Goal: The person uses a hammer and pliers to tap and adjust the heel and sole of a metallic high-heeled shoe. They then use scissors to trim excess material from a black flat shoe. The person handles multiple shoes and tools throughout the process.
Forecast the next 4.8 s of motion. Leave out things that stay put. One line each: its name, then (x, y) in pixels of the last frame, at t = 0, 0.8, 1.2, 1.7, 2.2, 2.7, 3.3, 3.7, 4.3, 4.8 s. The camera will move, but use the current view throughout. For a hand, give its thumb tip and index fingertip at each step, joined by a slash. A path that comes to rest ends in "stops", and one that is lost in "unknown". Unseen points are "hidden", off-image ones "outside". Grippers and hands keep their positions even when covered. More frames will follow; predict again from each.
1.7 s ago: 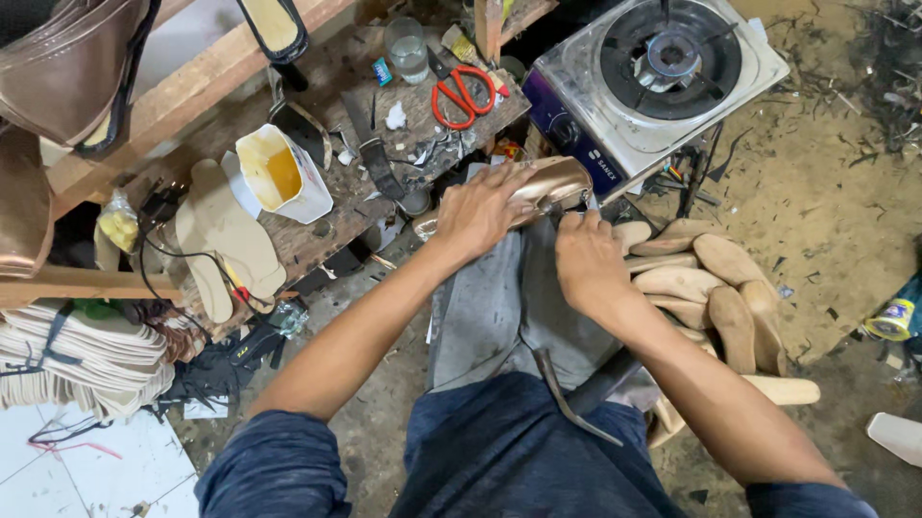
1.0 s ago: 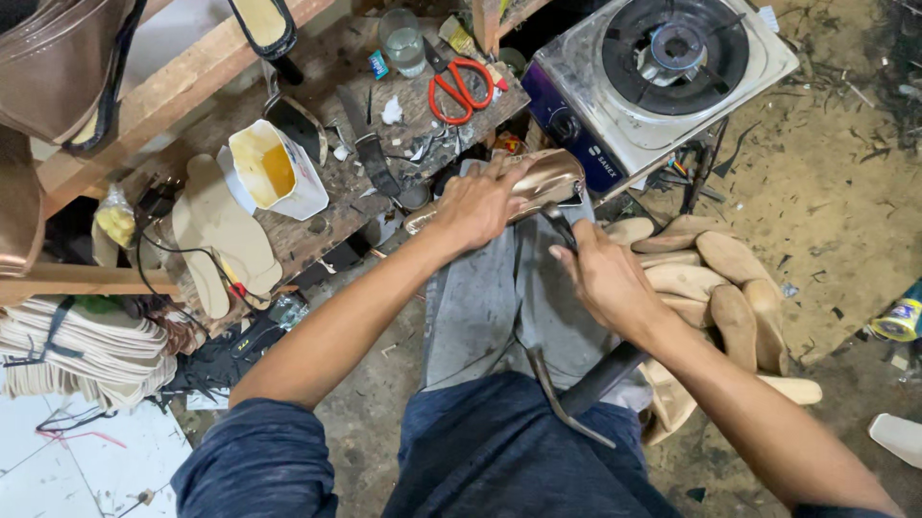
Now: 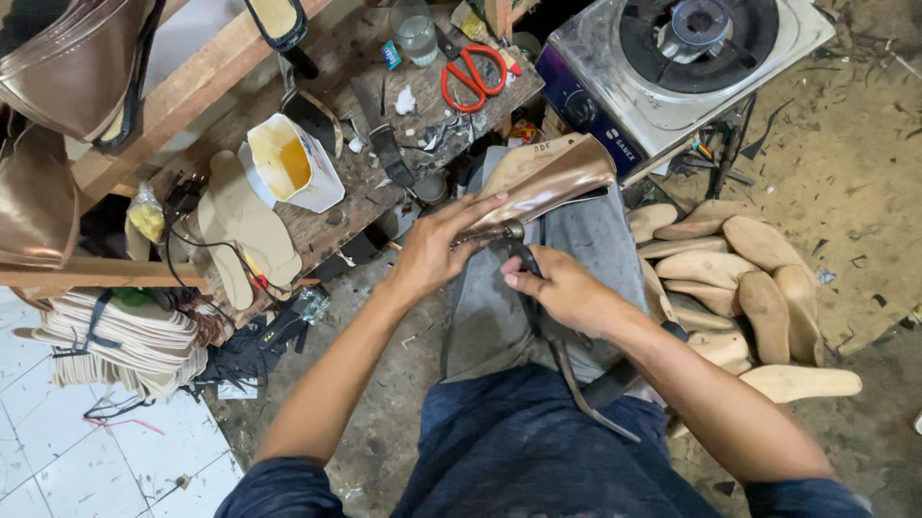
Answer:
metallic bronze shoe on wooden last: (524, 191) (517, 191) (519, 190) (523, 187) (523, 188) (524, 190) (525, 192) (525, 186) (529, 190) (562, 207)
black metal pliers: (529, 262) (507, 255) (520, 251) (524, 248) (525, 250) (539, 260) (543, 247) (542, 299) (535, 370) (535, 370)
black-handled cobbler's hammer: (606, 388) (606, 388) (606, 388) (606, 388) (606, 388) (606, 388) (606, 388) (606, 388) (625, 415) (676, 303)
left hand: (485, 244)/(501, 194) (480, 221)/(496, 178) (487, 223)/(494, 180) (492, 224)/(506, 177) (493, 223)/(507, 175) (497, 224)/(508, 172) (500, 231)/(513, 171) (510, 206)/(514, 154) (490, 249)/(488, 177) (523, 250)/(522, 203)
right hand: (505, 279)/(506, 270) (504, 260)/(521, 251) (529, 268)/(539, 257) (535, 263)/(541, 252) (531, 266)/(540, 256) (534, 281)/(536, 273) (549, 263)/(556, 250) (557, 304)/(547, 285) (668, 419)/(622, 383) (630, 308)/(640, 284)

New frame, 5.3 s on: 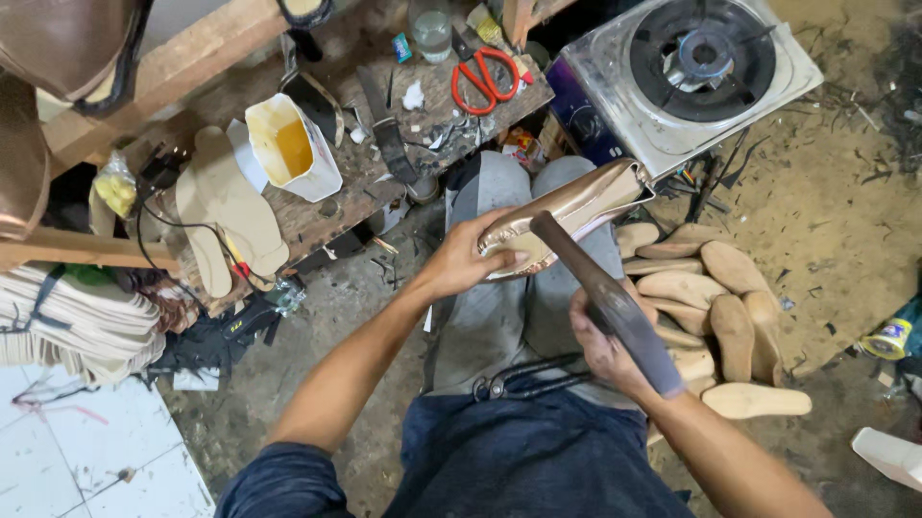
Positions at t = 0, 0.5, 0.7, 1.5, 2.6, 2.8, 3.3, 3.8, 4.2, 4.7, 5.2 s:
metallic bronze shoe on wooden last: (562, 216) (562, 215) (557, 222) (550, 223) (539, 223) (512, 217) (510, 213) (557, 228) (602, 233) (662, 53) (684, 22)
black-handled cobbler's hammer: (611, 311) (577, 287) (599, 280) (636, 239) (606, 397) stops
left hand: (518, 258)/(521, 213) (514, 261)/(513, 216) (510, 257)/(514, 215) (507, 261)/(512, 217) (484, 219)/(452, 160) (452, 199)/(493, 181) (453, 192)/(540, 192) (467, 192)/(501, 170) (538, 233)/(587, 240) (676, 24)/(666, 47) (642, 62)/outside
right hand: (555, 302)/(567, 289) (560, 294)/(567, 284) (573, 292)/(586, 280) (616, 266)/(626, 255) (609, 236)/(608, 219) (545, 289)/(570, 262) (531, 330)/(557, 280) (637, 273)/(624, 239) (728, 204)/(681, 195) (543, 281)/(548, 265) (546, 279)/(546, 270)

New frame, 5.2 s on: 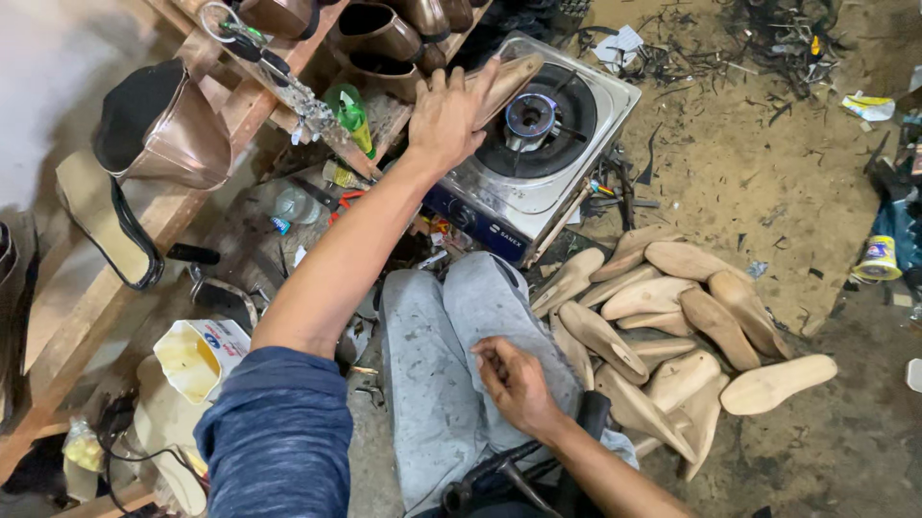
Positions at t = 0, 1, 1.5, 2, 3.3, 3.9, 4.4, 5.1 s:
metallic bronze shoe on wooden last: (490, 95) (498, 106) (516, 102) (495, 300) (462, 370) (474, 390) (479, 381) (437, 306)
left hand: (478, 137)/(492, 57) (524, 109)/(497, 75) (516, 142)/(511, 67) (442, 326)/(476, 274) (479, 326)/(463, 278) (461, 344)/(456, 341) (489, 372)/(470, 344) (463, 321)/(440, 257)
right hand: (479, 361)/(476, 352) (480, 360)/(475, 354) (485, 363)/(481, 358) (530, 268)/(544, 211) (473, 326)/(454, 275) (477, 349)/(451, 316) (486, 337)/(465, 315) (511, 467)/(507, 445)

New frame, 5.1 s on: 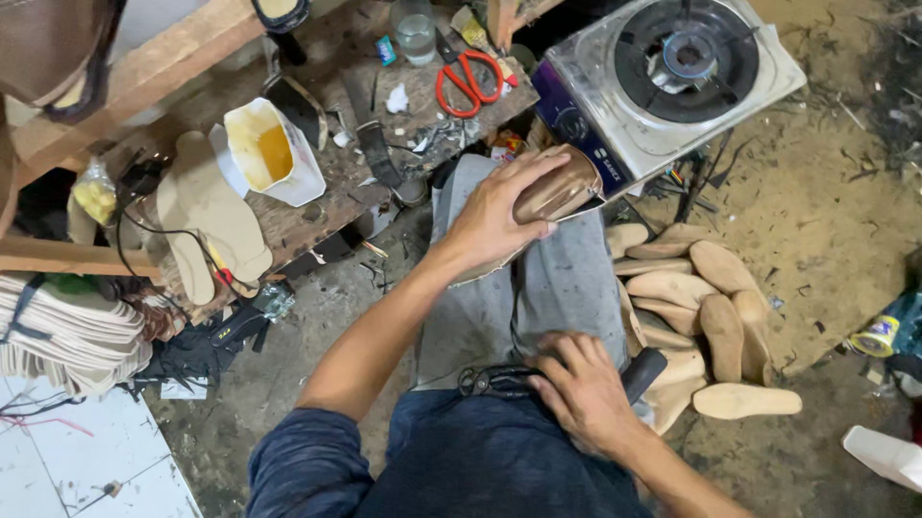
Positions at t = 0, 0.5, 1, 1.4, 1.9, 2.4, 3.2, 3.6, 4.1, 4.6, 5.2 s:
metallic bronze shoe on wooden last: (530, 209) (524, 239) (529, 254) (518, 248) (519, 254) (523, 264) (524, 266) (520, 268) (519, 267) (527, 264) (527, 257)
black metal pliers: (507, 381) (562, 299) (622, 246) (618, 235) (606, 239) (604, 248) (616, 250) (611, 252) (600, 245) (514, 390) (514, 390)
black-handled cobbler's hammer: (617, 400) (617, 400) (617, 400) (617, 400) (617, 400) (617, 400) (617, 400) (617, 400) (617, 400) (590, 416) (799, 316)
left hand: (548, 234)/(559, 160) (542, 214)/(561, 174) (543, 235)/(565, 192) (557, 222)/(567, 174) (558, 218)/(572, 178) (563, 217)/(580, 181) (560, 220)/(578, 191) (561, 222)/(575, 194) (560, 213)/(563, 199) (564, 228)/(551, 169) (561, 251)/(571, 192)
right hand: (535, 382)/(538, 361) (570, 295)/(542, 284) (619, 281)/(614, 258) (619, 256)/(620, 242) (617, 255)/(616, 239) (595, 262)/(613, 252) (594, 256)/(603, 270) (594, 254)/(602, 274) (583, 246)/(599, 262) (593, 392)/(578, 336) (739, 337)/(759, 302)

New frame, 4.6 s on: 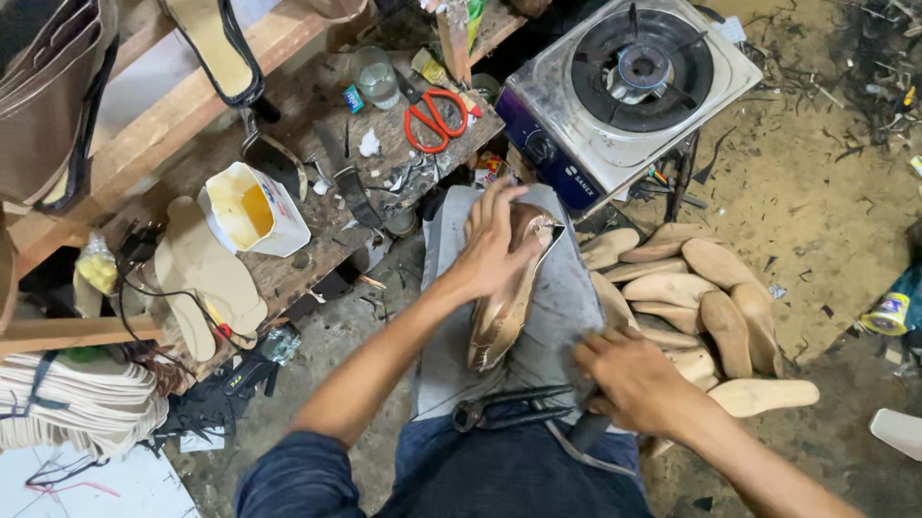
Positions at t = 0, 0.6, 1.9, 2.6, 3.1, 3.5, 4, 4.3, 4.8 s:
metallic bronze shoe on wooden last: (510, 285) (508, 279) (505, 286) (505, 293) (507, 291) (510, 287) (510, 244) (506, 244) (502, 210)
black-handled cobbler's hammer: (588, 430) (758, 319) (581, 290) (603, 269) (635, 325) (608, 364) (581, 287) (612, 261) (633, 348)
left hand: (541, 246)/(521, 191) (539, 270)/(543, 212) (537, 276)/(532, 217) (536, 279)/(529, 222) (539, 282)/(532, 225) (537, 302)/(548, 227) (524, 270)/(550, 204) (519, 269)/(544, 204) (516, 247)/(513, 162)
right hand: (590, 405)/(569, 350) (706, 344)/(725, 306) (590, 317)/(604, 284) (597, 282)/(614, 267) (593, 313)/(603, 309) (594, 374)/(606, 359) (589, 312)/(603, 287) (593, 286)/(599, 274) (637, 353)/(624, 350)

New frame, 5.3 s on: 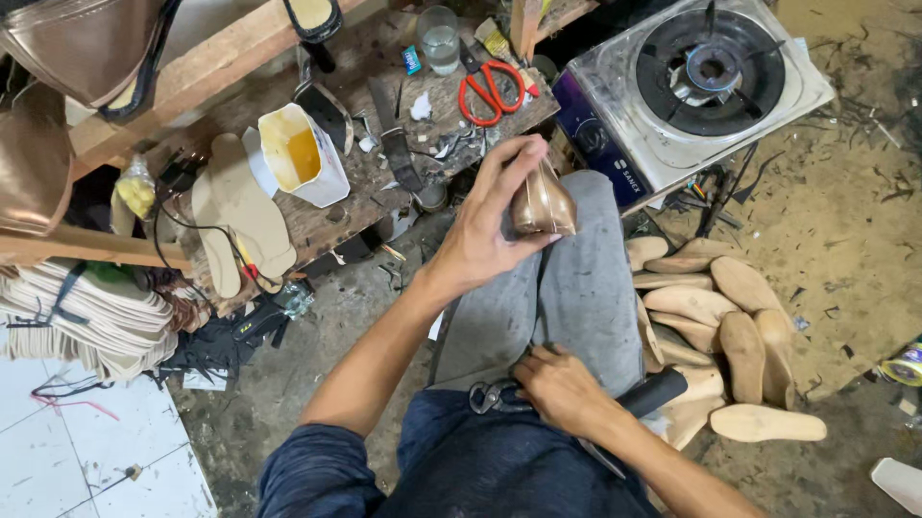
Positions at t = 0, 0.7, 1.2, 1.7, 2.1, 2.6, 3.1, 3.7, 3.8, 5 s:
metallic bronze shoe on wooden last: (540, 199) (529, 218) (518, 214) (517, 232) (497, 225) (499, 232) (498, 241) (487, 246) (489, 245) (480, 252)
black metal pliers: (516, 397) (556, 302) (558, 286) (538, 274) (509, 261) (509, 267) (509, 282) (497, 289) (498, 287) (488, 311)
left hand: (559, 242)/(545, 146) (528, 152)/(557, 189) (503, 148)/(521, 199) (502, 234)/(518, 210) (471, 236)/(488, 199) (471, 248)/(490, 208) (465, 259)/(483, 220) (467, 271)/(473, 233) (462, 273)/(472, 232) (453, 285)/(461, 242)
right hand: (516, 399)/(520, 379) (549, 331)/(541, 319) (532, 296)/(541, 286) (527, 285)/(542, 263) (529, 282)/(525, 261) (525, 293)/(526, 274) (520, 305)/(520, 286) (519, 308)/(515, 294) (516, 310)/(514, 295) (481, 323)/(494, 313)

